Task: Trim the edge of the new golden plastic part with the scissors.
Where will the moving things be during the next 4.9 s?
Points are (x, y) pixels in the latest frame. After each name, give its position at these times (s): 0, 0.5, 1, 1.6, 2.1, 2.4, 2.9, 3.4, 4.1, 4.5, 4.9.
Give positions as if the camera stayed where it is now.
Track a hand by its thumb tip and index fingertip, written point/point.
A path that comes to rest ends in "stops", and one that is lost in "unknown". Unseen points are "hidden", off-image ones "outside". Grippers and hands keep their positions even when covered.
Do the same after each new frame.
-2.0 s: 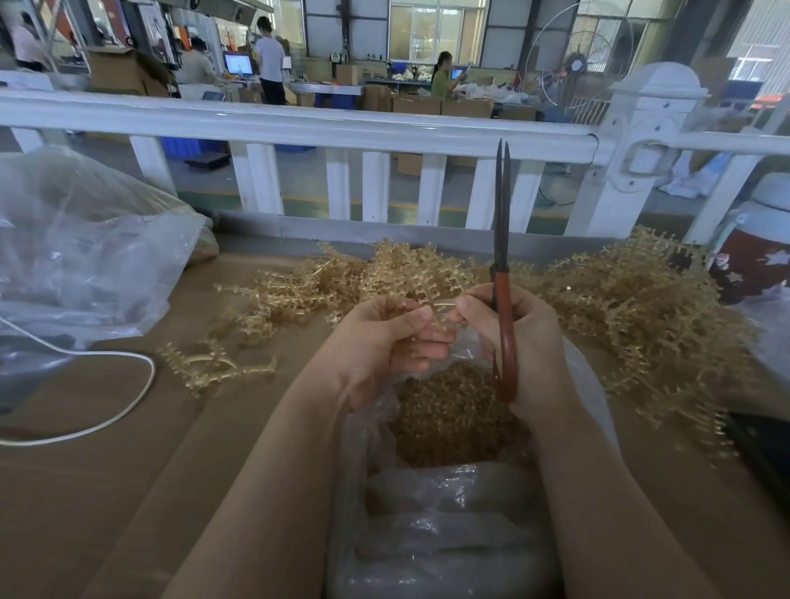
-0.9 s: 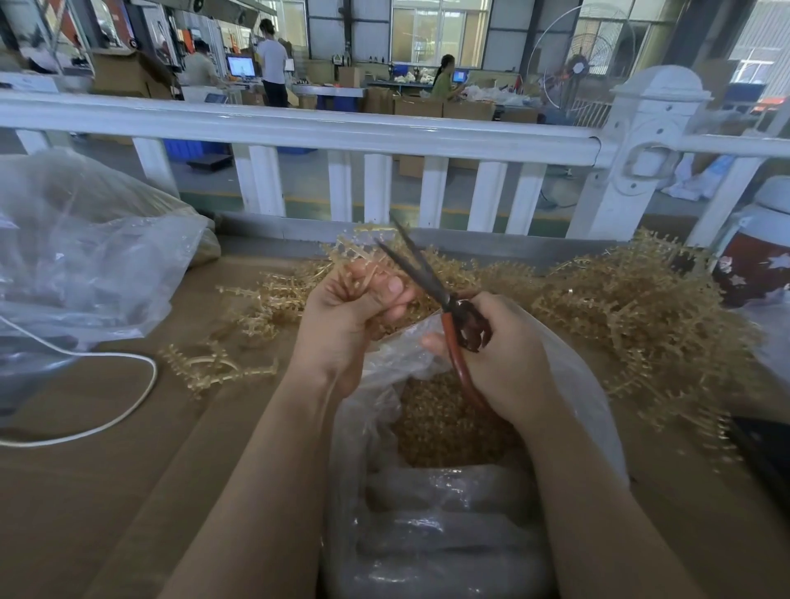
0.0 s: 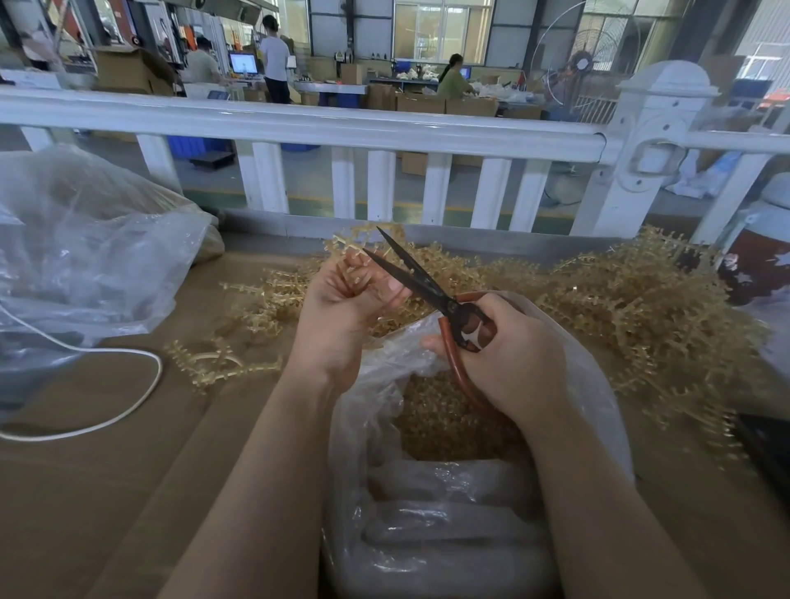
golden plastic sprig: (363, 252) (365, 251) (365, 259) (365, 261) (375, 260) (379, 257) (384, 264) (397, 270) (397, 279) (400, 279) (404, 283)
left hand: (403, 286)/(389, 273) (401, 286)/(385, 278) (405, 295)/(398, 284) (402, 290)/(398, 282) (403, 284)/(395, 280) (396, 278)/(403, 273) (408, 288)/(402, 280) (406, 284)/(408, 289) stops

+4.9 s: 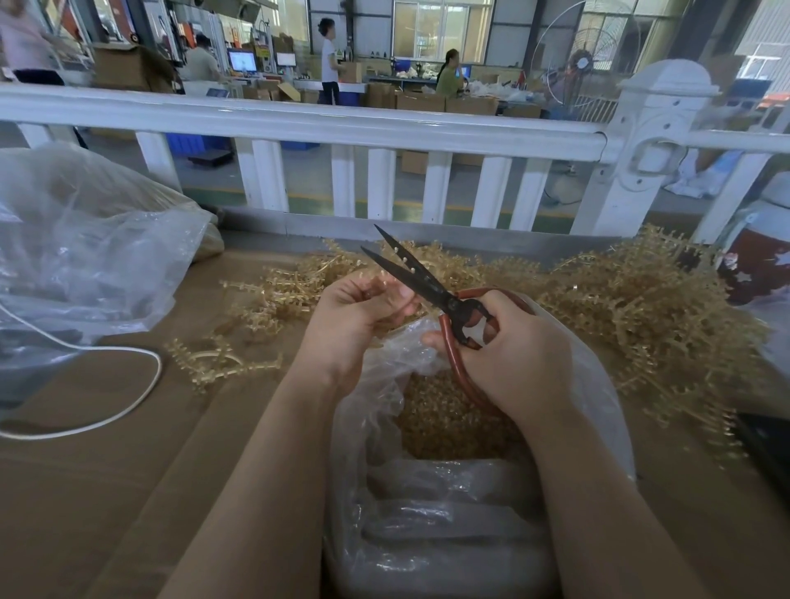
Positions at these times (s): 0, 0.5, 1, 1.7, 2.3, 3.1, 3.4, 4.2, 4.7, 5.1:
red-handled scissors: (452, 305) (455, 305) (454, 306) (455, 307) (454, 305) (464, 291) (469, 287) (536, 262) (510, 268) (480, 278)
golden plastic sprig: (405, 282) (406, 285) (406, 289) (408, 302) (408, 308) (420, 304) (426, 302) (461, 278) (448, 292) (404, 277)
left hand: (414, 294)/(415, 289) (404, 283)/(413, 280) (412, 288)/(421, 287) (399, 283)/(411, 278) (410, 289)/(421, 282) (409, 287)/(419, 288) (414, 287)/(425, 284) (446, 330)/(448, 313) (441, 333)/(440, 312) (414, 298)/(412, 289)
right hand: (426, 328)/(458, 313) (429, 327)/(459, 311) (432, 326)/(456, 314) (430, 328)/(459, 314) (427, 332)/(460, 317) (434, 319)/(446, 314) (433, 324)/(447, 317) (483, 289)/(493, 287) (464, 297)/(474, 295) (439, 305)/(459, 303)

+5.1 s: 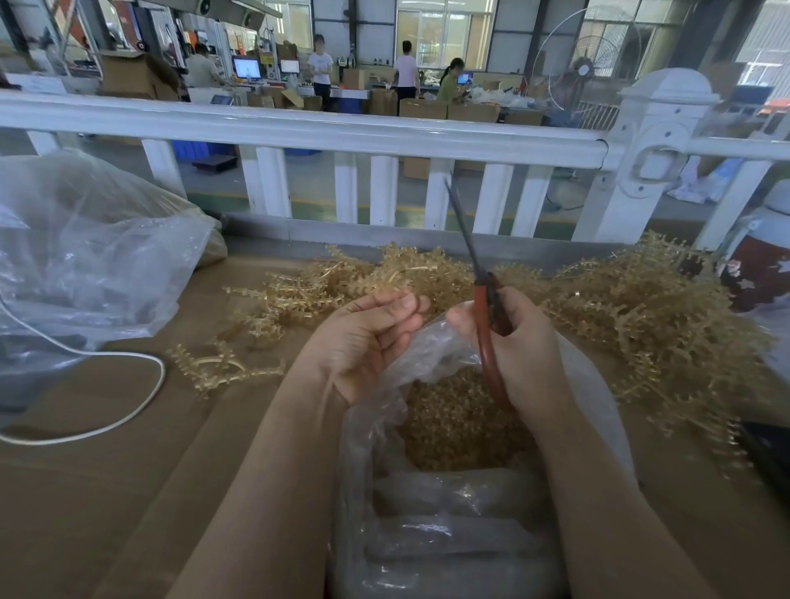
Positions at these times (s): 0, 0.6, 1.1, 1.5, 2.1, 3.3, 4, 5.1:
red-handled scissors: (483, 285) (450, 317) (448, 319) (446, 319) (450, 314) (451, 316) (462, 298) (453, 314)
golden plastic sprig: (407, 284) (383, 273) (371, 273) (368, 271) (367, 258) (388, 274) (439, 311) (379, 265)
left hand: (417, 305)/(415, 296) (402, 301)/(393, 283) (402, 299)/(401, 293) (398, 298)/(399, 290) (391, 294)/(403, 290) (400, 298)/(408, 299) (440, 324)/(444, 319) (394, 293)/(402, 298)
right hand: (442, 313)/(461, 310) (419, 350)/(453, 326) (421, 349)/(462, 341) (421, 345)/(455, 340) (421, 344)/(460, 327) (424, 344)/(461, 338) (437, 323)/(440, 331) (422, 341)/(461, 327)

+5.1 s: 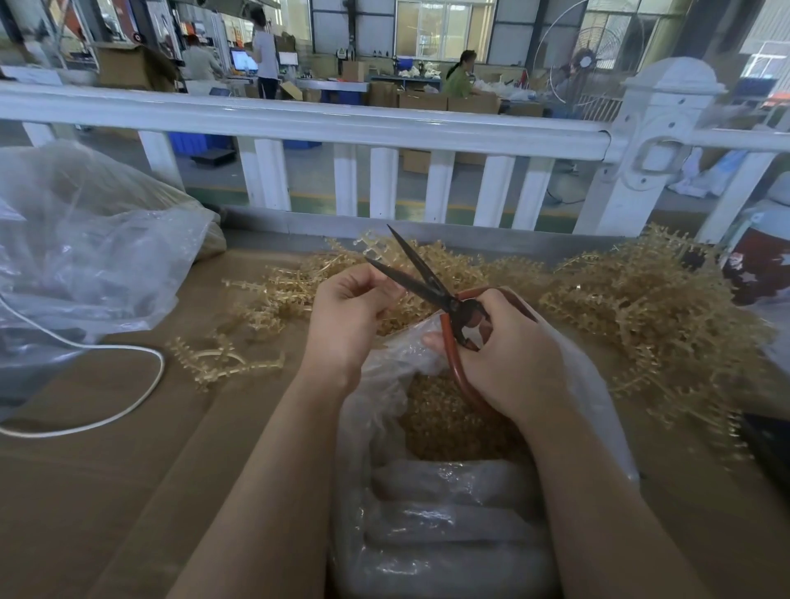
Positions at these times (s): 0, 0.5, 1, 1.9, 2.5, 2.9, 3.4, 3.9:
golden plastic sprig: (379, 257) (382, 260) (390, 263) (437, 304) (406, 276) (400, 272) (403, 276) (406, 278)
left hand: (394, 285)/(402, 290) (400, 281)/(416, 287) (400, 277)/(407, 290) (436, 307)/(437, 313) (403, 285)/(410, 291) (403, 293)/(418, 283) (407, 291)/(417, 287) (408, 289)/(413, 288)
right hand: (422, 333)/(461, 319) (424, 327)/(465, 326) (424, 327)/(463, 328) (439, 314)/(448, 327) (421, 334)/(453, 318) (421, 332)/(462, 321) (424, 327)/(460, 319) (425, 325)/(460, 317)

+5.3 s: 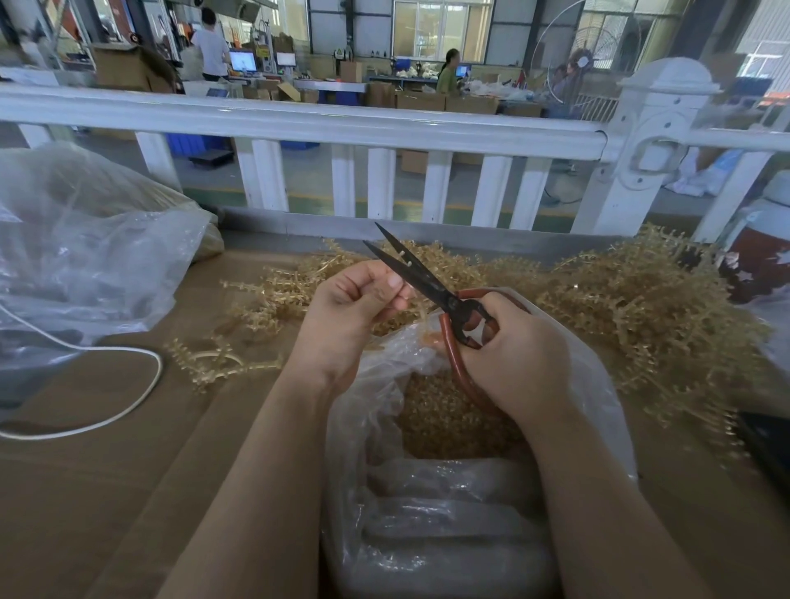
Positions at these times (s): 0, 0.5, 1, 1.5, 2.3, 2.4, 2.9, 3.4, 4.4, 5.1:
red-handled scissors: (452, 304) (451, 305) (452, 305) (450, 305) (460, 288) (455, 287) (496, 270) (510, 268) (495, 267) (469, 288)
golden plastic sprig: (411, 287) (412, 295) (414, 300) (415, 302) (420, 294) (421, 294) (441, 296) (460, 317) (434, 289) (386, 269)
left hand: (402, 281)/(408, 293) (392, 272)/(403, 277) (392, 276)/(404, 279) (397, 279)/(410, 276) (402, 278)/(410, 272) (402, 279)/(411, 276) (421, 293)/(423, 326) (463, 353)/(452, 327) (454, 320)/(455, 314) (413, 283)/(412, 278)
right hand: (436, 321)/(459, 316) (445, 318)/(465, 326) (434, 323)/(459, 319) (429, 327)/(465, 332) (427, 320)/(441, 322) (425, 327)/(439, 321) (469, 327)/(465, 313) (475, 329)/(462, 313) (454, 307)/(457, 301) (437, 317)/(455, 305)

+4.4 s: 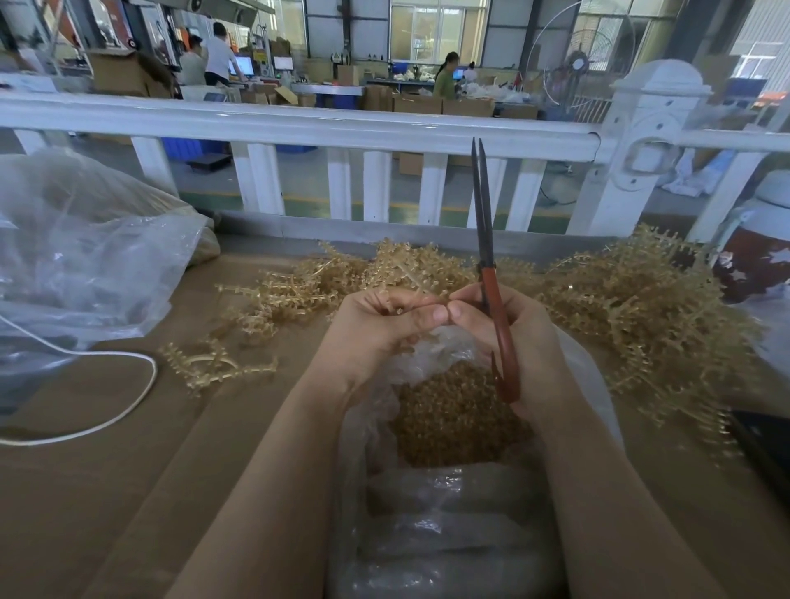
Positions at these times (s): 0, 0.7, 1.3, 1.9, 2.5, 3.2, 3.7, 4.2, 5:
red-handled scissors: (488, 269) (462, 290) (441, 310) (439, 311) (441, 311) stops
golden plastic sprig: (427, 291) (379, 272) (361, 271) (353, 264) (356, 264) (367, 270) (373, 274) (377, 276) (382, 276)
left hand: (446, 322)/(447, 316) (406, 286)/(405, 280) (388, 279)/(395, 281) (384, 279)/(389, 286) (387, 282)/(394, 289) (397, 288)/(402, 294) (404, 294)/(403, 300) (403, 301)/(402, 305) (409, 297)/(399, 274)
right hand: (447, 309)/(450, 303) (430, 319)/(449, 307) (415, 343)/(441, 321) (421, 345)/(445, 334) (421, 343)/(444, 331) (419, 343)/(443, 331) (420, 340)/(443, 324) (416, 341)/(445, 326) (423, 338)/(446, 322)

